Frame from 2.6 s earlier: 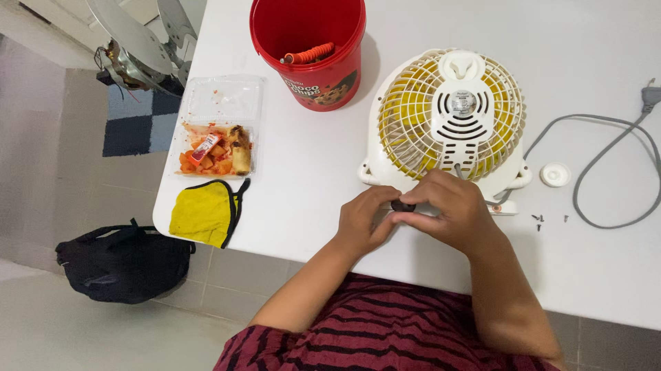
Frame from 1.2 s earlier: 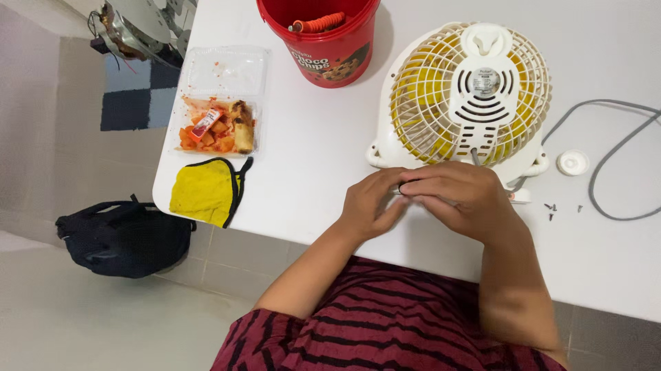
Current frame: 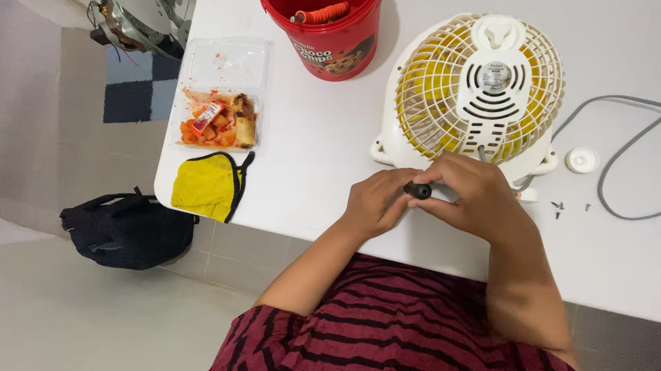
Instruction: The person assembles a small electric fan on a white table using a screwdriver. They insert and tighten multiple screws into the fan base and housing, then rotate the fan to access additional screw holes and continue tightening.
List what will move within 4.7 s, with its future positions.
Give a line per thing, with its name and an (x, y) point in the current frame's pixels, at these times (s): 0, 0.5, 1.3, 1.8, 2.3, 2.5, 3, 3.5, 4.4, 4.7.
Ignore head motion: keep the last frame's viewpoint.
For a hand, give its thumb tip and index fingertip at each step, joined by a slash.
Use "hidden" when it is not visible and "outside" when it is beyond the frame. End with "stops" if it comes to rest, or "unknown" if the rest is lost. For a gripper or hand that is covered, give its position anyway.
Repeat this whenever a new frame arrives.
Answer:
left hand: (412, 195)/(416, 174) (413, 195)/(416, 176) (416, 195)/(414, 180) (414, 197)/(420, 175) (418, 196)/(414, 171) (412, 195)/(418, 170) (403, 194)/(399, 171) (402, 197)/(398, 178) stops
right hand: (410, 203)/(420, 180) (416, 207)/(408, 186) (423, 211)/(407, 189) (419, 211)/(412, 189) (406, 204)/(416, 180) (407, 203)/(403, 185) (421, 188)/(421, 179) (418, 194)/(428, 199) (426, 197)/(430, 193) (414, 203)/(412, 194)

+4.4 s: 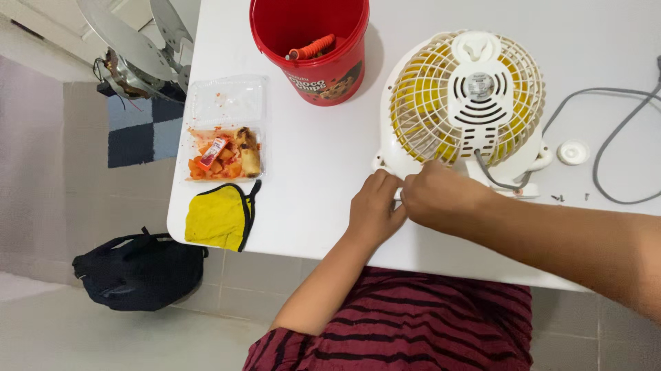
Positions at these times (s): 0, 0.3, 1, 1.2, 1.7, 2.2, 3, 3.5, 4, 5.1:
black and yellow screwdriver: hidden hidden hidden hidden hidden (416, 191) (417, 205) (424, 204) (423, 203) hidden
left hand: (406, 201)/(402, 187) (407, 200)/(404, 186) (410, 201)/(403, 187) (411, 201)/(402, 189) (412, 201)/(405, 184) (409, 199)/(404, 186) (415, 202)/(406, 187) (415, 201)/(413, 188) (415, 205)/(416, 190) (412, 208)/(409, 192)
right hand: (432, 199)/(435, 195) (422, 206)/(419, 198) (431, 202)/(434, 200) (428, 208)/(423, 199) (425, 204)/(426, 197) (409, 199)/(418, 186) (410, 206)/(412, 194) (432, 204)/(418, 193) (422, 208)/(426, 192) (425, 193)/(449, 202)

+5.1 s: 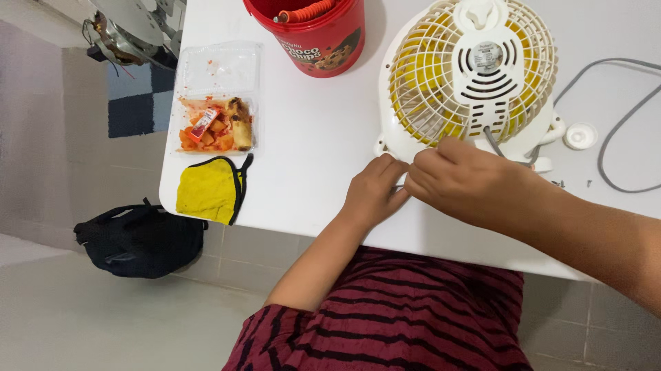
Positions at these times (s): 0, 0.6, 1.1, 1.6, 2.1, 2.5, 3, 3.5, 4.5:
small white fan with yellow blades: (469, 82) (468, 83) (471, 87) (471, 87) (472, 90) (477, 91) (479, 98) (480, 100) (479, 91)
black and yellow screwdriver: hidden hidden hidden hidden hidden (458, 183) (481, 193) (455, 189) hidden
right hand: (422, 169)/(447, 179) (430, 188)/(439, 175) (439, 180)/(443, 183) (434, 180)/(434, 180) (430, 180)/(439, 181) (465, 198)/(472, 175) (474, 203)/(489, 177) (457, 204)/(460, 176) (460, 199)/(432, 178)

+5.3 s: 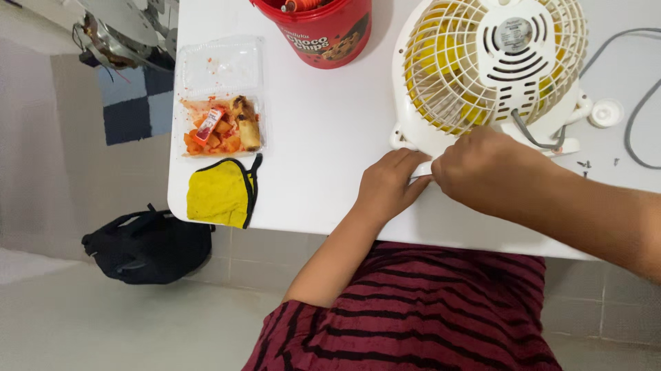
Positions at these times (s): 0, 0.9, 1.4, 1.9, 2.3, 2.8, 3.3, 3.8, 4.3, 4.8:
left hand: (431, 177)/(427, 158) (429, 177)/(424, 157) (421, 177)/(423, 158) (425, 176)/(424, 159) (428, 178)/(424, 159) (427, 178)/(425, 160) (430, 179)/(424, 158) (429, 178)/(425, 159) (431, 181)/(426, 161) (445, 179)/(439, 157)
right hand: (451, 172)/(470, 173) (446, 171)/(453, 168) (450, 173)/(462, 181) (445, 164)/(450, 164) (442, 175)/(445, 165) (463, 177)/(463, 177) (442, 169)/(459, 171) (465, 183)/(445, 170) (431, 184)/(449, 161) (453, 180)/(442, 160)

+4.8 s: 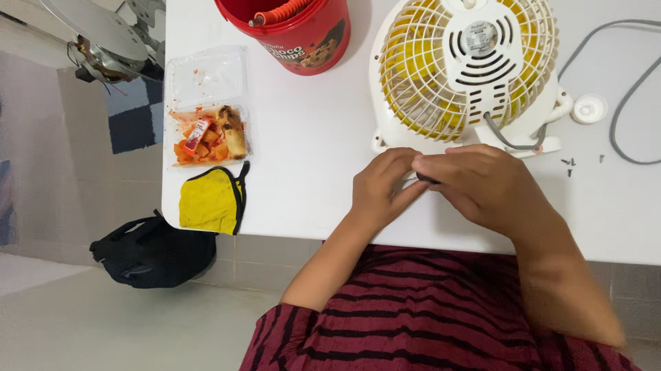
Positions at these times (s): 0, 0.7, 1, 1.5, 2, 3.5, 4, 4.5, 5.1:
black and yellow screwdriver: (427, 178) (432, 178) (429, 178) (433, 179) (432, 176) (434, 177) (441, 184) (489, 184) (615, 169)
left hand: (428, 182)/(420, 161) (433, 192)/(423, 163) (423, 184)/(423, 165) (427, 194)/(423, 164) (412, 182)/(413, 164) (415, 183)/(414, 164) (416, 184)/(417, 164) (417, 182)/(419, 162) (421, 179)/(421, 161)
right hand: (431, 185)/(418, 165) (427, 195)/(433, 170) (434, 201)/(428, 169) (430, 194)/(436, 174) (445, 192)/(428, 182) (416, 193)/(433, 169) (426, 193)/(438, 169) (490, 195)/(509, 175) outside

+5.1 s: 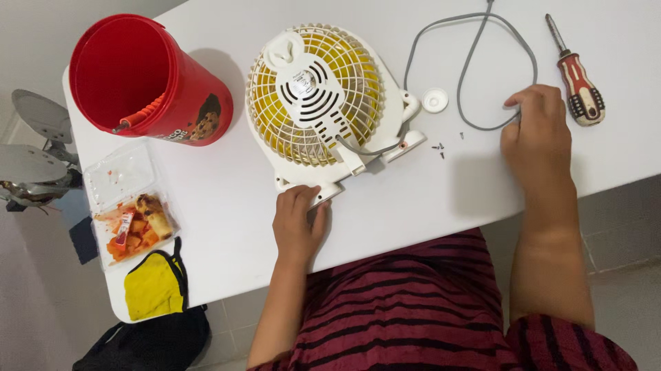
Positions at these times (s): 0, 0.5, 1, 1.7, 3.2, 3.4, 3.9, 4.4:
small white fan with yellow blades: (320, 105) (320, 102) (324, 106) (329, 126) (328, 123) stops
black and yellow screwdriver: (442, 155) (514, 124) stops
small dark screw: (442, 156) (442, 156) hidden hidden (382, 192) (383, 191) hidden hidden
left hand: (326, 203)/(317, 189) (305, 202)/(290, 184) (305, 199)/(293, 187) (389, 231)/(382, 199) stops
right hand: (522, 123)/(515, 111) (465, 138)/(466, 127) (445, 152)/(442, 148) (449, 144)/(448, 143) (393, 200)/(382, 184) (390, 195)/(383, 182) (390, 203)/(376, 187) (388, 196)/(382, 184)

